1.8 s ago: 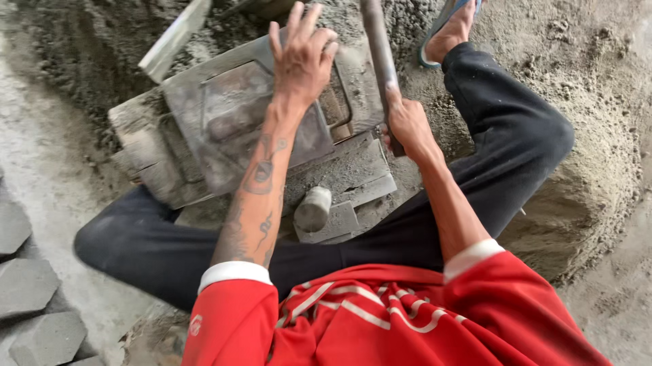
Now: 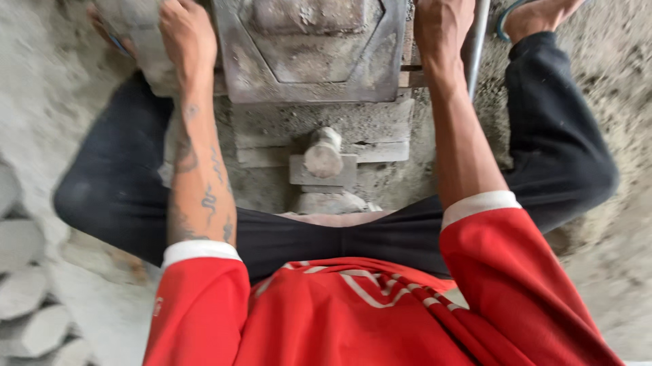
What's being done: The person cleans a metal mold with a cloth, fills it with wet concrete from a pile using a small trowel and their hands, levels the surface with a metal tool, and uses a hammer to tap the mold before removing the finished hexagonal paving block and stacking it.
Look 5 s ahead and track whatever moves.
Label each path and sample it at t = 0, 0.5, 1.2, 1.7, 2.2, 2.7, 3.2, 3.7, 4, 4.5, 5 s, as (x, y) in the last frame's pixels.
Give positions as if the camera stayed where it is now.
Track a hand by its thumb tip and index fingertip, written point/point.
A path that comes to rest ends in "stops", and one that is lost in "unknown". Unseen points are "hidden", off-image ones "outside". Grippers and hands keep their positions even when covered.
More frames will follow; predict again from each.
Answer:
square metal mold frame with handles: (311, 39) (319, 39) (328, 134) (328, 146) (337, 125) (329, 109) (320, 111) stops
hexagonal press lid with handle: (309, 18) (318, 28) (318, 161) (318, 158) (320, 165) (320, 165) (321, 158) (321, 156) (322, 157) (274, 119) (156, 10)
left hand: (179, 3)/(187, 11) (188, 2)/(196, 24) (213, 146)/(234, 171) (215, 131)/(233, 167) (251, 117)/(257, 133) (251, 101)/(250, 102) (315, 191)/(308, 159) (316, 187)/(309, 160) (313, 186)/(311, 162) (257, 165)/(235, 120) (144, 18)/(96, 11)

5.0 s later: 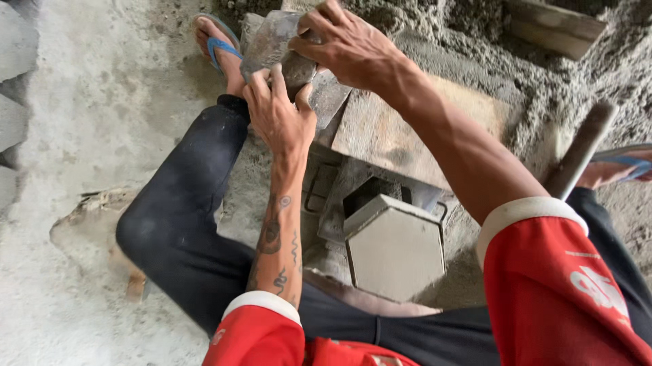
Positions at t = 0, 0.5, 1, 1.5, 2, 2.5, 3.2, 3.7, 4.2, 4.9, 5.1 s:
hexagonal concrete paving block: (394, 250) (394, 250) (394, 250) (394, 259) (350, 305) hidden hidden hidden hidden outside outside
left hand: (310, 90)/(278, 71) (305, 101)/(292, 84) (304, 206)/(310, 215) (326, 220)/(355, 217) (281, 237)/(334, 238) unknown
right hand: (318, 66)/(294, 46) (356, 77)/(348, 57) (465, 259)/(472, 254) (457, 244)/(426, 235) (460, 248)/(414, 252) unknown

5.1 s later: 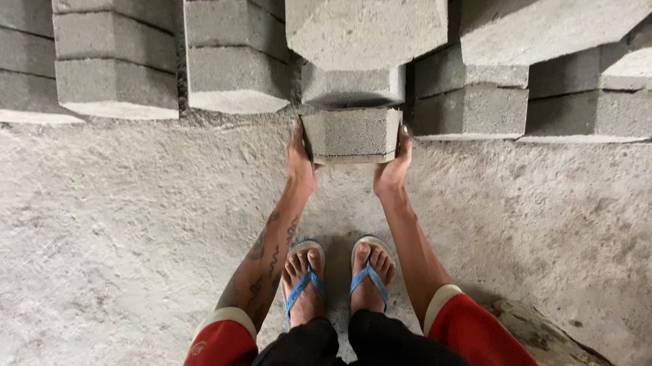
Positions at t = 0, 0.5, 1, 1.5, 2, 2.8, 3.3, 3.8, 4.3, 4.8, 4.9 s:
hexagonal concrete paving block: (351, 133) (353, 122) (357, 118) (357, 119) (357, 120) (361, 83) (361, 83) (361, 83) hidden hidden hidden
dark hexagonal base plate: (352, 161) (351, 154) (355, 153) (354, 153) (354, 147) (352, 136) (340, 161) (347, 184) outside outside outside
left hand: (299, 126)/(310, 127) (299, 115)/(307, 121) (306, 110)/(314, 119) (305, 108)/(311, 120) (291, 117)/(303, 121) (305, 134)/(308, 132) (296, 156)/(304, 141) (307, 173)/(315, 160) (450, 354)/(452, 327) outside outside
right hand: (406, 134)/(394, 124) (402, 131)/(390, 127) (407, 134)/(396, 130) (406, 141)/(397, 133) (409, 134)/(402, 125) (403, 140)/(389, 144) (377, 147)/(365, 139) (391, 174)/(392, 183) outside/(489, 357) outside outside

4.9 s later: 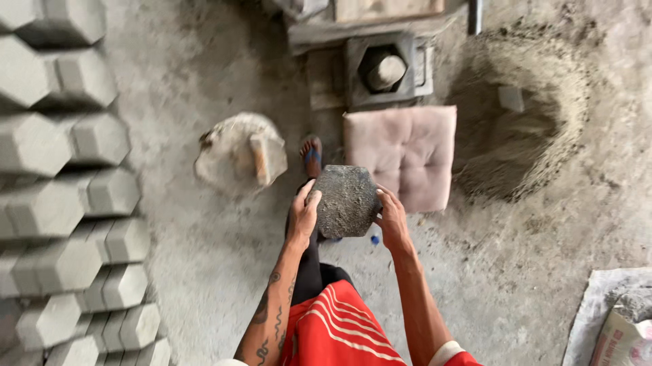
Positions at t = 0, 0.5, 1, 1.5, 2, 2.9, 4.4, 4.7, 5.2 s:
dark hexagonal base plate: (344, 201) (374, 49) outside outside outside outside outside outside outside
dark blue cloth: (331, 221) (331, 221) (331, 221) (331, 221) (331, 221) (265, 98) outside (463, 1) (420, 43)
left hand: (320, 195)/(316, 182) (360, 45)/(347, 45) outside outside outside (314, 97)/(297, 88) outside (427, 1)/outside (393, 14)/outside
right hand: (379, 196)/(377, 189) (401, 41)/(402, 45) outside outside outside (366, 67)/(363, 65) outside outside outside

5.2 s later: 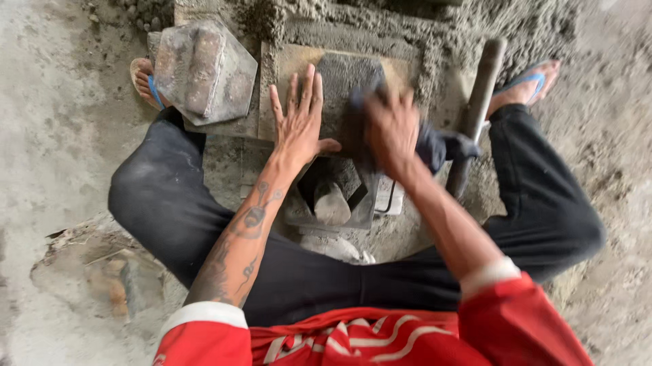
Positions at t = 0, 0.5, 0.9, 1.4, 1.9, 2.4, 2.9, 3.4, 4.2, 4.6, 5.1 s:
dark hexagonal base plate: (348, 89) (349, 86) (343, 95) (341, 96) (334, 101) (331, 97) (349, 103) stops
dark blue cloth: (407, 137) (399, 142) (401, 135) (395, 124) (395, 106) (385, 110) (392, 176) (398, 165) (401, 149) (401, 155) (399, 174)
left hand: (343, 155)/(315, 79) (324, 139)/(315, 77) (324, 149)/(314, 80) (328, 149)/(313, 84) (334, 155)/(313, 85) (332, 155)/(312, 82) (341, 155)/(316, 82) (332, 152)/(317, 89) (329, 156)/(318, 88) (332, 152)/(317, 88) (336, 155)/(317, 88)
right hand: (377, 118)/(361, 95) (358, 141)/(354, 123) (378, 99)/(383, 90) (383, 67)/(373, 53) (361, 65)/(353, 52) (363, 92)/(345, 61) (377, 173)/(382, 161) (360, 154)/(359, 136) (365, 135)/(361, 122) (359, 137)/(349, 123) (365, 175)/(342, 166)

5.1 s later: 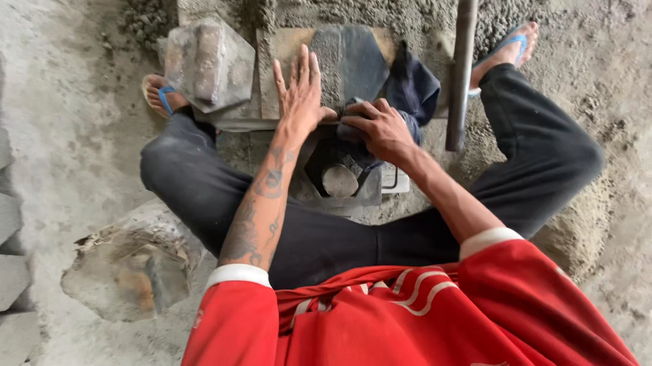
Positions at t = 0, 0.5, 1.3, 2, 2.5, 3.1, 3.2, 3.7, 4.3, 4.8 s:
dark hexagonal base plate: (344, 66) (336, 76) (326, 66) (325, 66) (320, 66) (317, 68) (317, 65) (318, 67) (324, 76) (333, 65)
dark blue cloth: (397, 110) (396, 122) (379, 99) (392, 112) (377, 92) (386, 114) (386, 109) (374, 95) (382, 106) (392, 90)
left hand: (339, 122)/(313, 58) (336, 92)/(296, 46) (334, 120)/(295, 59) (336, 100)/(282, 60) (334, 108)/(286, 64) (327, 90)/(280, 52) (330, 97)/(286, 55) (329, 109)/(289, 62) (345, 109)/(301, 64) (334, 107)/(306, 59)
right hand: (367, 130)/(345, 124) (392, 112)/(389, 96) (359, 76)/(348, 68) (392, 89)/(399, 66) (369, 61)/(361, 35) (380, 92)/(379, 71) (392, 79)/(397, 63) (383, 54)/(374, 30) (373, 78)/(370, 58) (385, 59)/(373, 46)

